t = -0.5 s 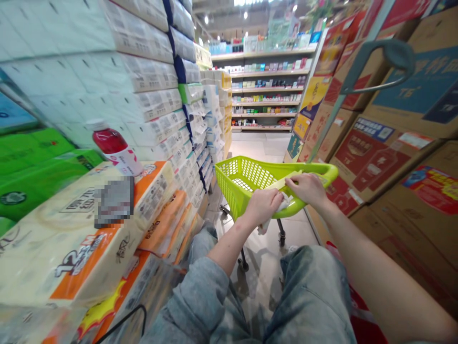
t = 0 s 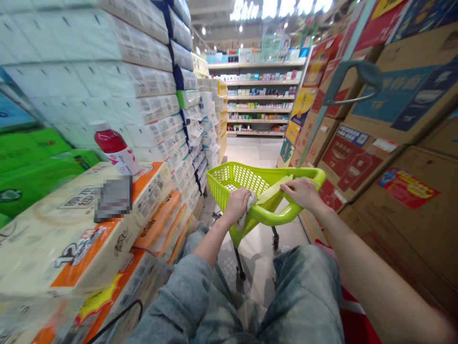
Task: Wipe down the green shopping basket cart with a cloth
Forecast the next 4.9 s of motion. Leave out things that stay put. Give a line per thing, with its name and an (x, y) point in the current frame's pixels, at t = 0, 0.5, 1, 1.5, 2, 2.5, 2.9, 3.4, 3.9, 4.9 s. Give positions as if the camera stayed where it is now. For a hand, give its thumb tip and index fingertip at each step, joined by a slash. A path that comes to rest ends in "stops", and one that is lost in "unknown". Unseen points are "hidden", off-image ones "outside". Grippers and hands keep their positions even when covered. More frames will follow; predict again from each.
green shopping basket cart: (255, 190) (255, 191) (253, 192) (249, 189) (244, 188) (244, 189) (244, 190) (244, 191) (245, 190) (248, 191)
crumpled grey-white cloth: (248, 205) (255, 211) (238, 231) (230, 226) (229, 223) (232, 227) (237, 222) (239, 218) (237, 212) (236, 199)
left hand: (249, 193)/(250, 200) (253, 212)/(255, 208) (233, 227)/(236, 227) (228, 226)/(229, 225) (227, 223)/(228, 224) (231, 227)/(233, 226) (234, 223)/(236, 218) (235, 219)/(238, 215) (236, 213)/(238, 212) (234, 198)/(239, 200)
right hand: (282, 185)/(282, 191) (281, 186)/(285, 193) (249, 203)/(256, 216) (244, 208)/(254, 218) (247, 207)/(253, 216) unknown

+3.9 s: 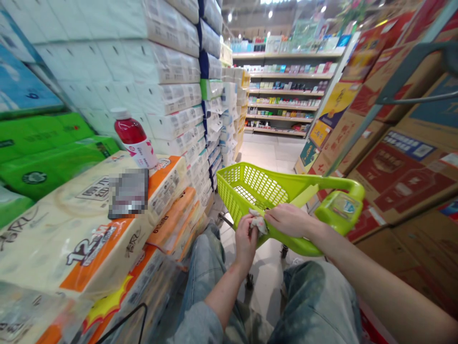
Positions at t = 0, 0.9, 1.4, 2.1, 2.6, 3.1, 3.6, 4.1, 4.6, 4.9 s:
crumpled grey-white cloth: (258, 223) (257, 206) (243, 194) (261, 202) (280, 212) (261, 201) (271, 209) (262, 213) (254, 216) (256, 208)
left hand: (257, 224)/(259, 223) (255, 206)/(260, 207) (243, 192)/(244, 198) (259, 200)/(258, 205) (276, 215)/(281, 205) (258, 203)/(264, 196) (267, 213)/(267, 202) (164, 193)/(152, 184) (231, 208)/(228, 192) (250, 209)/(254, 196)
right hand: (264, 214)/(272, 224) (269, 217)/(276, 226) (279, 222)/(278, 221) (297, 223)/(298, 226) (299, 222)/(305, 226) (289, 213)/(284, 205) (275, 207)/(273, 208) (274, 206)/(276, 209) (263, 208)/(262, 208) (256, 203)/(255, 202)

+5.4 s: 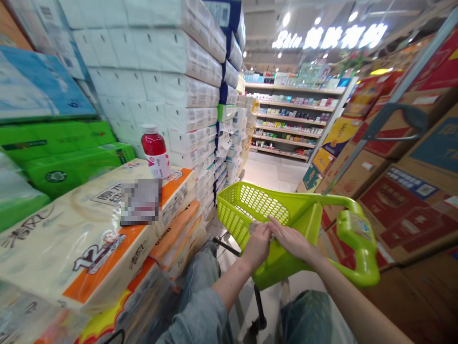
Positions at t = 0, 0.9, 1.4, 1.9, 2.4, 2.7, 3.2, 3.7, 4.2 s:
green shopping basket cart: (279, 221) (284, 220) (286, 220) (287, 221) (287, 222) (287, 223) (291, 226) stops
crumpled grey-white cloth: (256, 227) (269, 229) (268, 225) (240, 215) (245, 216) (246, 217) (253, 227) (260, 229) (235, 222)
left hand: (269, 238)/(278, 230) (281, 241)/(281, 224) (262, 226)/(267, 223) (256, 219)/(259, 214) (263, 220)/(263, 219) (264, 221)/(264, 220) (271, 230)/(272, 229) (268, 234)/(270, 231) (234, 226)/(240, 215)

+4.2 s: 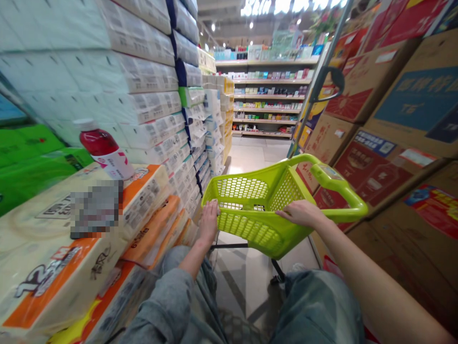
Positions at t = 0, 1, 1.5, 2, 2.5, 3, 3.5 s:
crumpled grey-white cloth: (214, 210) (283, 239) (272, 242) (246, 228) (253, 231) (249, 227) (237, 225)
left hand: (213, 215)/(218, 203) (284, 242)/(290, 239) (261, 233)/(263, 233) (245, 225)/(244, 225) (250, 228)/(252, 228) (248, 226)/(250, 225) (233, 223)/(234, 222)

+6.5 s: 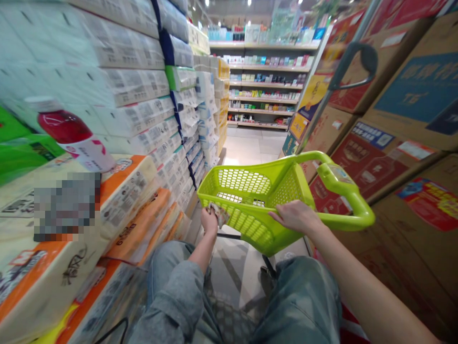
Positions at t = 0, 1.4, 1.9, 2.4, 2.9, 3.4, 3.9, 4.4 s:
crumpled grey-white cloth: (218, 213) (206, 223) (204, 212) (201, 199) (249, 208) (238, 207) (209, 202) (211, 209)
left hand: (213, 208)/(212, 209) (204, 215)/(203, 215) unknown
right hand: (270, 212)/(282, 215) (271, 214)/(284, 216) (271, 213)/(284, 214) (271, 212)/(284, 215) (271, 213)/(284, 215) (272, 213)/(285, 215) (275, 204)/(288, 212) (281, 192)/(288, 201)

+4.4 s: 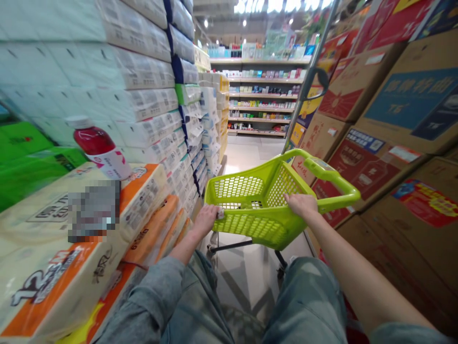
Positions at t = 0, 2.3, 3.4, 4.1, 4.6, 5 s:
crumpled grey-white cloth: (219, 213) (243, 226) (231, 245) (234, 255) (236, 262) (227, 256)
left hand: (216, 213)/(218, 212) (242, 219)/(242, 224) (230, 241)/(230, 244) unknown

